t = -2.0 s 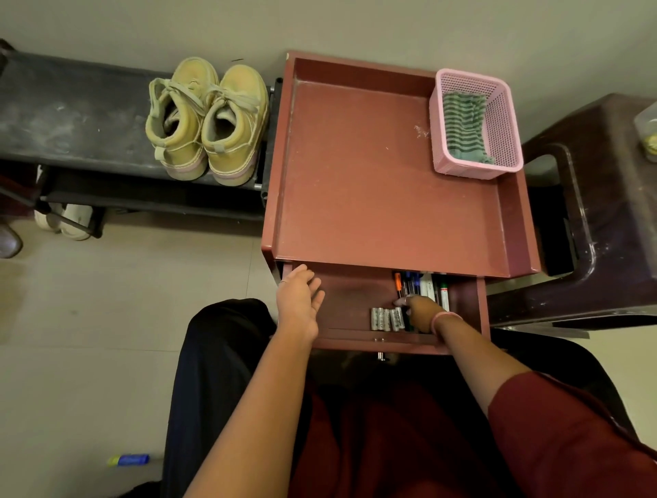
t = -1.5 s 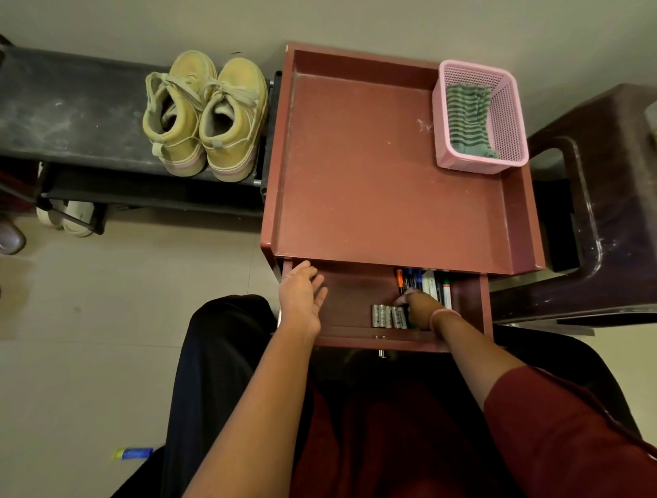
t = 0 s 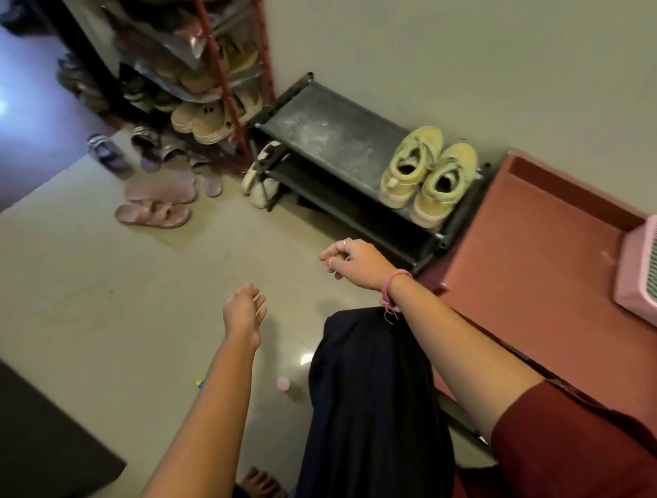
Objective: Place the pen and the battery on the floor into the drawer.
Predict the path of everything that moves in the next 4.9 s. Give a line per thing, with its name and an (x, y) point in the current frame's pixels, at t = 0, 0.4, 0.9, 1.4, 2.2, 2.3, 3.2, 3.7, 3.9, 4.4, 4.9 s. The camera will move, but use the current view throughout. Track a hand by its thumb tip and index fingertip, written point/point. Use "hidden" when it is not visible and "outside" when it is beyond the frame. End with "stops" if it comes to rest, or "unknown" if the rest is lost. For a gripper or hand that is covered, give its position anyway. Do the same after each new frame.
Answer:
blue glue stick with yellow cap: (200, 385) (200, 385) (200, 385) (200, 385) (200, 385) (200, 385) (231, 381) (264, 313) (301, 292) (432, 289) (478, 362)
small round pink container: (283, 384) (283, 384) (283, 384) (289, 362) (299, 322) (300, 312) (285, 289) (334, 260) (390, 260) (487, 315) (505, 389)
left hand: (249, 290)/(251, 288) (214, 346)/(216, 348) (279, 400)/(283, 373) (276, 385)/(272, 376) (236, 369)/(220, 364) (229, 388)/(210, 386) (245, 388)/(245, 383) (272, 327)/(263, 325) (309, 308)/(296, 300) (439, 321)/(438, 304) (490, 378)/(479, 368)
right hand: (331, 261)/(318, 262) (278, 289)/(269, 293) (283, 292)/(279, 293) (275, 309)/(272, 311) (253, 312)/(258, 309) (257, 307)/(262, 304) (255, 278)/(259, 282) (310, 263)/(314, 250) (371, 266)/(378, 247) (505, 317)/(498, 309) (513, 392)/(517, 381)

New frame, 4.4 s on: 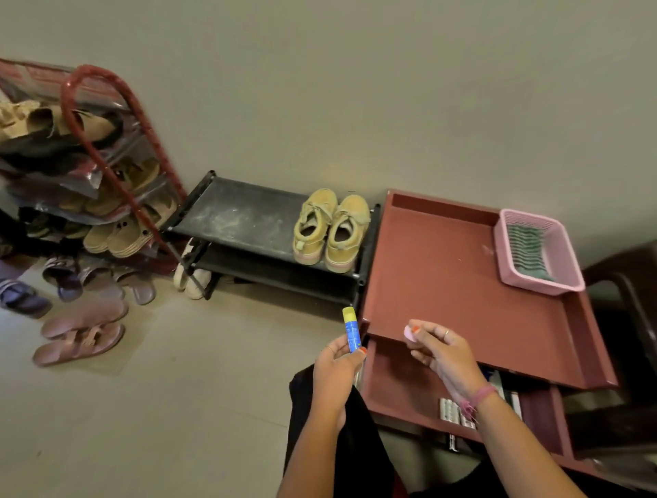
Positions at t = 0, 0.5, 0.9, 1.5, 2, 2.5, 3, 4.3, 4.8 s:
blue glue stick with yellow cap: (352, 330) (418, 380) (414, 368) (411, 363) (434, 376) (445, 383) (448, 393) (469, 397) hidden
small round pink container: (411, 334) (456, 395) (433, 406) (437, 407) (437, 407) (437, 407) (437, 407) (437, 407) hidden
reddish-brown drawer: (462, 402) (462, 402) (462, 402) (462, 402) (462, 402) (462, 402) (462, 402) (466, 396) (463, 370)
left hand: (366, 356)/(362, 341) (430, 391)/(419, 385) (422, 377)/(417, 375) (421, 369)/(411, 367) (431, 376)/(421, 372) (396, 350)/(394, 345) (394, 350)/(392, 344) (412, 386)/(406, 406) (408, 350)/(413, 363)
right hand: (416, 333)/(411, 327) (458, 395)/(459, 383) (437, 406)/(433, 399) (448, 381)/(442, 379) (432, 371)/(428, 371) (454, 385)/(447, 384) (471, 394)/(452, 389) (537, 430)/(520, 445) (529, 373)/(511, 386)

